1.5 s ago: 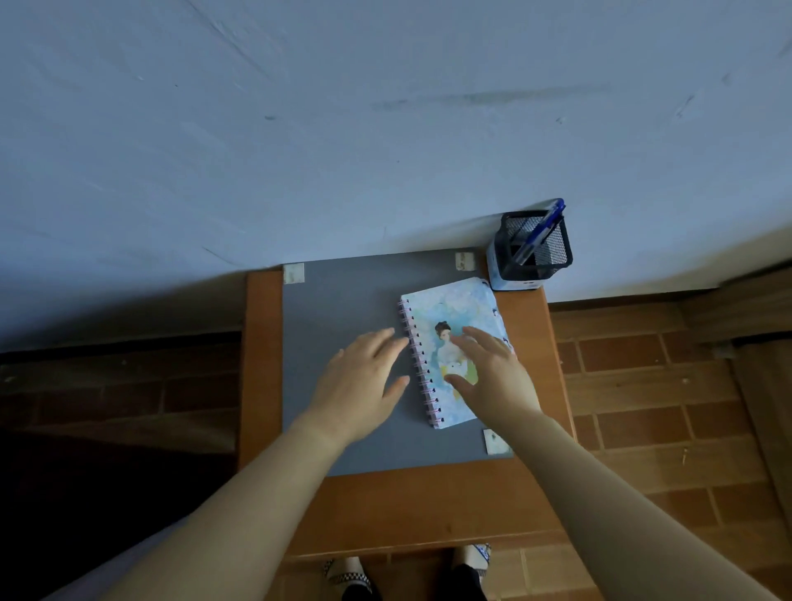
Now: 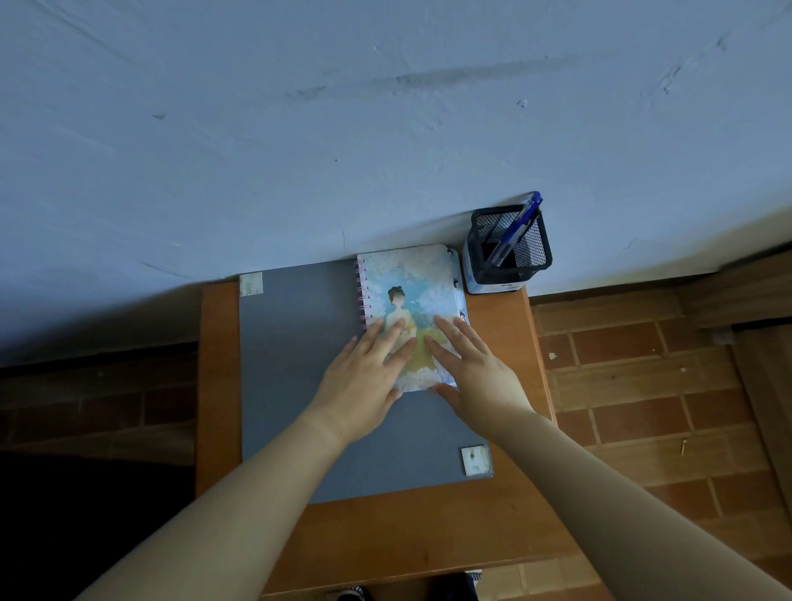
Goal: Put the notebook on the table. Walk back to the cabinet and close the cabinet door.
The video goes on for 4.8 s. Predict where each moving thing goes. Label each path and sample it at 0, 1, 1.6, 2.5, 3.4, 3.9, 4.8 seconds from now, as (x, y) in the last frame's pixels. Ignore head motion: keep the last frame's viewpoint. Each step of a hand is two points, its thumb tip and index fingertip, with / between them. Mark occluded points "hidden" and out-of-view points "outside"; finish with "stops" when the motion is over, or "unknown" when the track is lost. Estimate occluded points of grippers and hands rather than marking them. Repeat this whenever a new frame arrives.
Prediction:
left hand: (401, 383)/(414, 331) (405, 382)/(401, 300) unknown
right hand: (433, 381)/(425, 334) (453, 394)/(456, 302) unknown

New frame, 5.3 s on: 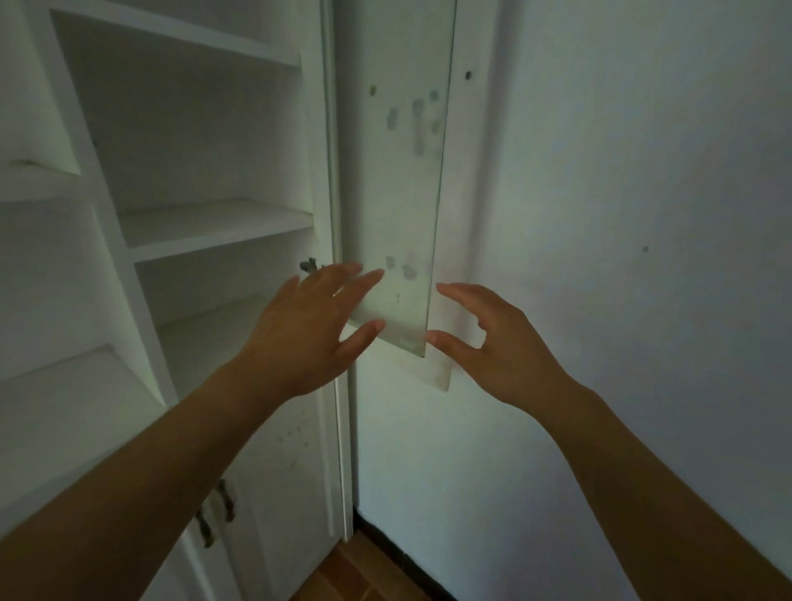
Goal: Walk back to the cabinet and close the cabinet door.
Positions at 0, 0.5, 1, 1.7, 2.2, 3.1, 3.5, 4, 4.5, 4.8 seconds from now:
white glass-paneled cabinet door: (398, 180) (398, 180) (398, 180) (433, 46) (423, 42) (340, 6) (292, 5) (239, 21) (217, 28) (208, 30)
left hand: (385, 321)/(378, 268) (447, 205)/(438, 163) (476, 96)/(467, 48) (499, 56)/outside (488, 51)/outside (359, 21)/outside (305, 40)/outside (183, 33)/outside (136, 40)/outside (118, 42)/outside
right hand: (426, 330)/(433, 283) (474, 205)/(485, 165) (496, 157)/(510, 119) (474, 157)/(489, 117) (465, 163)/(475, 123) (347, 163)/(363, 108) (283, 163)/(299, 101) (187, 174)/(192, 103) (152, 185)/(155, 110) (147, 180)/(160, 98)

